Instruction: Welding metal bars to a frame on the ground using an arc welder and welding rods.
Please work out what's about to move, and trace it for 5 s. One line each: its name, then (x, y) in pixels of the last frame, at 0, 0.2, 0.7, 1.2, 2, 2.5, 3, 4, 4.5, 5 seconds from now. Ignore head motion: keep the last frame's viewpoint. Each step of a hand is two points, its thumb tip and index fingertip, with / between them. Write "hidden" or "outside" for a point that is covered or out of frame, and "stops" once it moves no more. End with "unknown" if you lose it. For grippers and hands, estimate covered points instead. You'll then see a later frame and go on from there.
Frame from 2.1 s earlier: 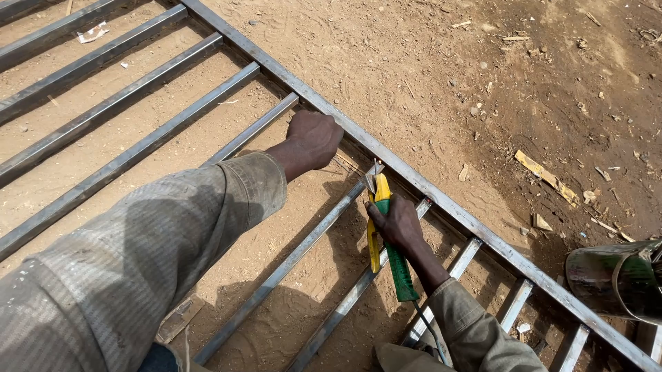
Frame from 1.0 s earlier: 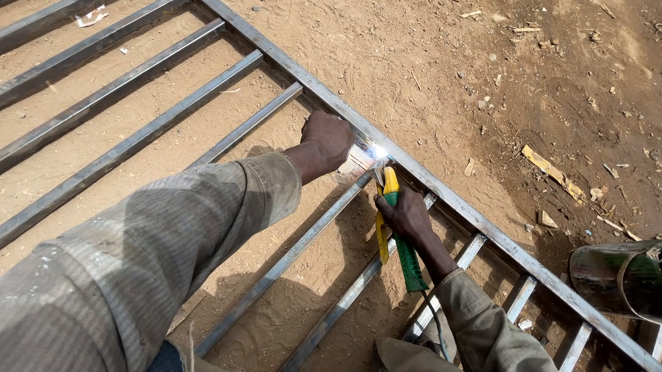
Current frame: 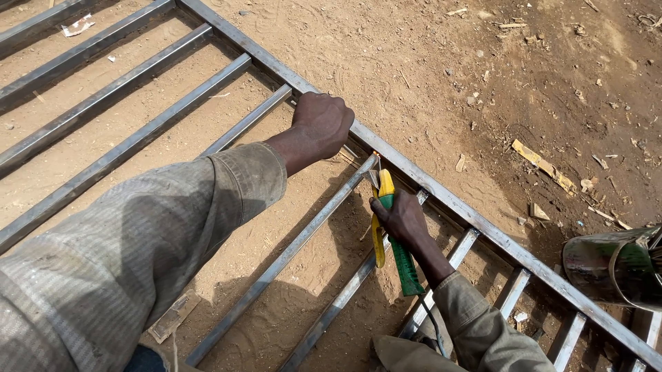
left hand: (339, 124)/(338, 125) (341, 128)/(341, 131) (342, 126)/(340, 131) (348, 132)/(344, 139) (350, 132)/(347, 139) stops

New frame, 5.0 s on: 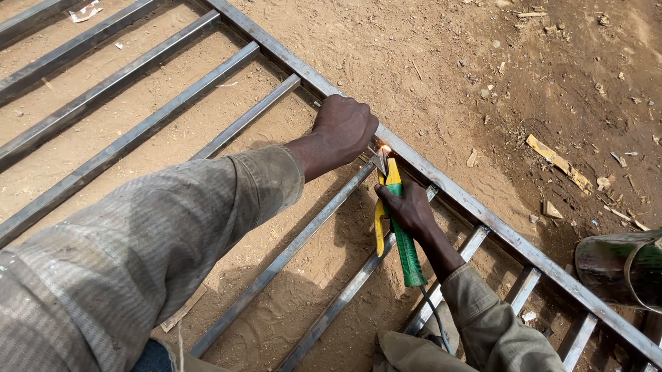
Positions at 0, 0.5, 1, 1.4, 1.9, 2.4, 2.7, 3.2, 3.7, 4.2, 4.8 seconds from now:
yellow and green electrode holder: (396, 211) (395, 208) (396, 205) (397, 209) (400, 207) (413, 190) (426, 162) (401, 164) (388, 115) (361, 137) (348, 142)
thin welding rod: (370, 149) (370, 148) (370, 148) (370, 149) (362, 139) hidden hidden hidden hidden hidden (306, 42)
left hand: (362, 127)/(358, 134) (361, 125)/(358, 134) (361, 126)/(357, 132) (364, 126)/(358, 134) (350, 111)/(347, 118) (254, 108)/(253, 114) (264, 125)/(266, 131) (282, 115)/(283, 123) (311, 92)/(306, 95) (281, 106)/(275, 90) (278, 29)/(273, 40)
right hand: (380, 188)/(391, 201) (373, 181)/(388, 196) (383, 181)/(395, 195) (378, 182)/(389, 198) (382, 179)/(393, 193) (370, 181)/(396, 176) (393, 166)/(415, 144) (358, 153)/(394, 142) (353, 93)/(379, 105) (341, 118)/(360, 134) (329, 119)/(352, 129)

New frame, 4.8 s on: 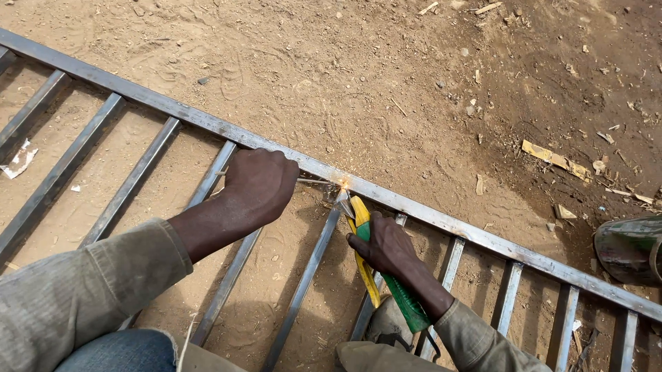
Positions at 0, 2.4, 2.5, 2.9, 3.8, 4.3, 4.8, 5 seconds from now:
yellow and green electrode holder: (374, 253) (351, 253) (354, 254) (349, 255) (365, 267) (369, 268) (373, 257) (370, 262)
thin welding rod: (307, 181) (307, 235) (308, 235) (303, 235) (332, 238) (332, 242) (310, 222) (304, 222)
metal can of welding rods: (632, 251) hidden (517, 149) (370, 107) (378, 120) stops
left hand: (273, 180)/(271, 190) (343, 281)/(338, 281) (345, 283)/(338, 285) (339, 288)/(330, 292) (355, 294)/(342, 294) (361, 298)/(343, 299) (302, 265)/(316, 269) (292, 266)/(306, 257)

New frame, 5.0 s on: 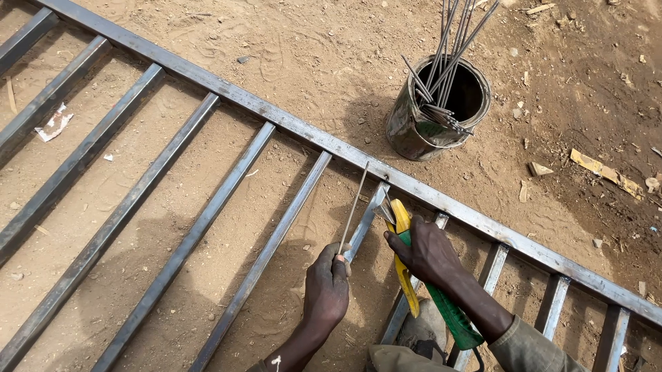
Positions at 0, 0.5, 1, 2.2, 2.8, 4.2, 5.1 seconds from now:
yellow and green electrode holder: (416, 260) (415, 254) (420, 254) (408, 251) (410, 249) (416, 248) (417, 250)
left hand: (337, 255)/(351, 247) (335, 255)/(339, 230) (322, 248)/(331, 225) (313, 250)/(323, 221) (311, 245)/(321, 223) (308, 255)/(317, 234) (310, 256)/(318, 236)

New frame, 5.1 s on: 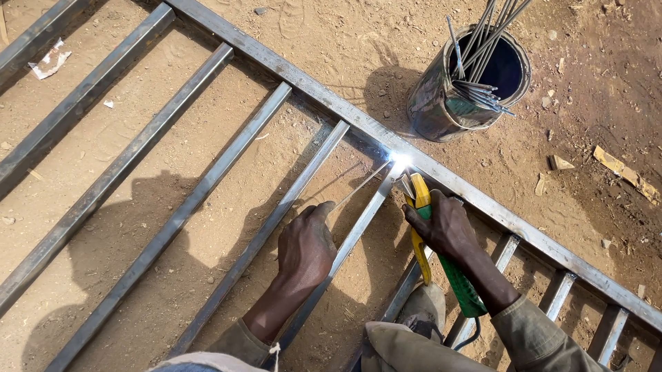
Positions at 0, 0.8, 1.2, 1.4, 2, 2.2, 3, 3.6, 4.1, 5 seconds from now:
thin welding rod: (358, 188) (358, 187) (357, 189) (358, 189) (355, 191) (355, 189) (354, 189) (352, 188) (349, 187) (343, 188)
right hand: (404, 208)/(428, 210) (406, 205)/(429, 209) (406, 208)/(428, 212) (404, 206)/(428, 210) (402, 209)/(428, 211) (404, 211)/(427, 214) (401, 206)/(425, 209) (400, 201)/(422, 206) (398, 197)/(420, 203) (396, 197)/(418, 204)

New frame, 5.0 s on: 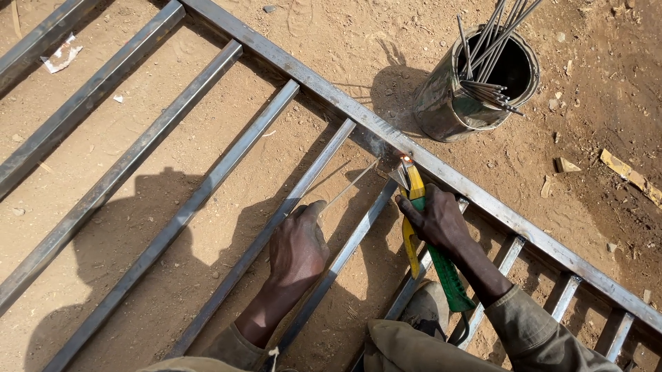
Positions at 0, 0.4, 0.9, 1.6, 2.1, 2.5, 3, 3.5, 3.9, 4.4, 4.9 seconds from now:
yellow and green electrode holder: (424, 225) (427, 229) (431, 230) (431, 228) (431, 230) (432, 233) (434, 230) (432, 222) (438, 230) (458, 233) (453, 201)
thin welding rod: (349, 186) (346, 185) (348, 186) (349, 187) (351, 188) (349, 188) (351, 187) (349, 183) (353, 176) (363, 176) (380, 154)
left hand: (314, 229)/(325, 209) (311, 226)/(322, 207) (314, 226)/(325, 208) (314, 228)/(326, 208) (315, 228)/(327, 210) (315, 226)/(326, 209) (315, 228)/(325, 211) (313, 223)/(322, 208) (318, 226)/(328, 215) (321, 216)/(332, 200) (327, 191)/(335, 182)
right hand: (402, 197)/(423, 204) (406, 200)/(428, 209) (408, 202)/(430, 211) (409, 201)/(433, 209) (406, 197)/(428, 209) (410, 202)/(433, 213) (410, 200)/(433, 209) (406, 210)/(428, 203) (421, 217)/(424, 215) (459, 233)/(444, 217) (420, 201)/(437, 209)

